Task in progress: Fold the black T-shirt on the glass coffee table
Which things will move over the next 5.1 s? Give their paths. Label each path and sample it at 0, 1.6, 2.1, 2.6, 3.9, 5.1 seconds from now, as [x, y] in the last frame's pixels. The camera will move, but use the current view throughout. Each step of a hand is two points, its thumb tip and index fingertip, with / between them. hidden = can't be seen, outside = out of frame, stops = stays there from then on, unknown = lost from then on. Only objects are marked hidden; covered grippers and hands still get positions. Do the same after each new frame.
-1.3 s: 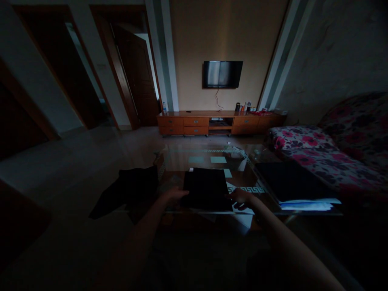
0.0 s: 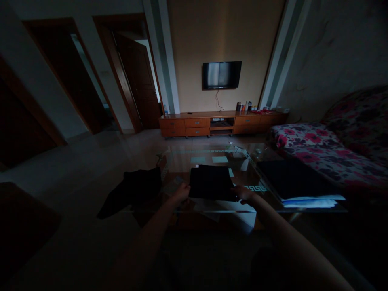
folded black garment with white tag: [212, 184] [213, 195] [209, 195] [207, 198] [207, 196] [215, 195]
right hand: [231, 188]/[232, 193] [229, 197]/[235, 199] [214, 198]/[215, 186] [209, 199]/[213, 188] [213, 186]/[219, 177] unknown

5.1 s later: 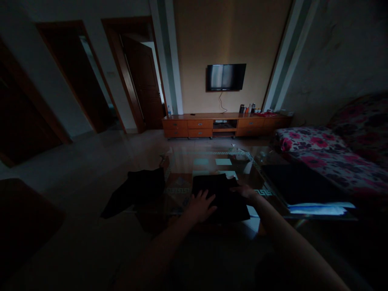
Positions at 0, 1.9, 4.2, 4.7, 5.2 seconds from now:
folded black garment with white tag: [219, 198] [289, 157] [296, 178] stops
black T-shirt with chest print: [136, 190] [136, 190] [208, 170] [218, 176] [214, 184]
left hand: [217, 208]/[216, 196] [215, 212]/[215, 208] unknown

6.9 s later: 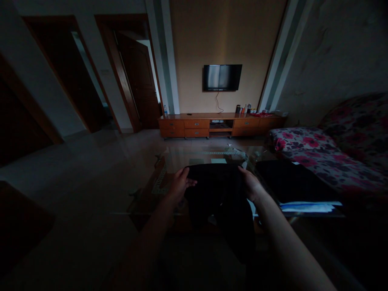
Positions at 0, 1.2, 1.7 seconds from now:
black T-shirt with chest print: [219, 198] [219, 204] [227, 207]
left hand: [191, 169]/[191, 171] [203, 182]/[204, 180] [204, 201]/[205, 188]
right hand: [235, 166]/[229, 171] [214, 188]/[211, 178] [234, 170]/[234, 169]

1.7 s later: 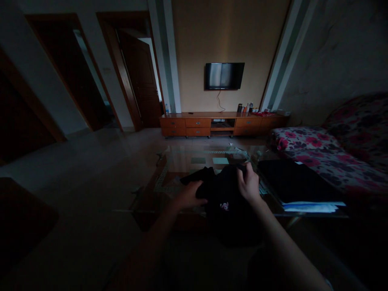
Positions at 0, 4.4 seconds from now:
black T-shirt with chest print: [229, 206] [203, 175]
left hand: [207, 200]/[207, 187] [176, 148]/[175, 144]
right hand: [237, 169]/[237, 169] [233, 140]/[236, 133]

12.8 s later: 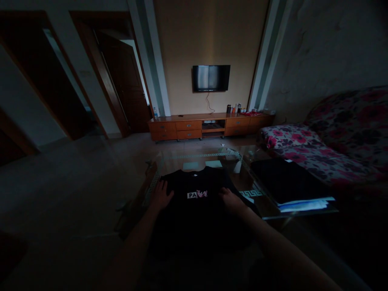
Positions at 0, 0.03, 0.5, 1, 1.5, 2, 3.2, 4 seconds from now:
black T-shirt with chest print: [199, 213] [199, 213] [199, 213] [199, 213] [199, 212] [197, 207] [197, 203] [197, 194]
left hand: [172, 191]/[166, 182] [172, 191]/[166, 182] [172, 191]/[166, 182] [172, 191]/[166, 182] [172, 189]/[166, 180] [173, 181]/[166, 173] [171, 195]/[167, 184] [175, 172]/[172, 168]
right hand: [226, 203]/[218, 199] [226, 203]/[218, 199] [219, 197]/[215, 189] [220, 187]/[220, 187] [223, 187]/[224, 182] [215, 177]/[219, 170] unknown

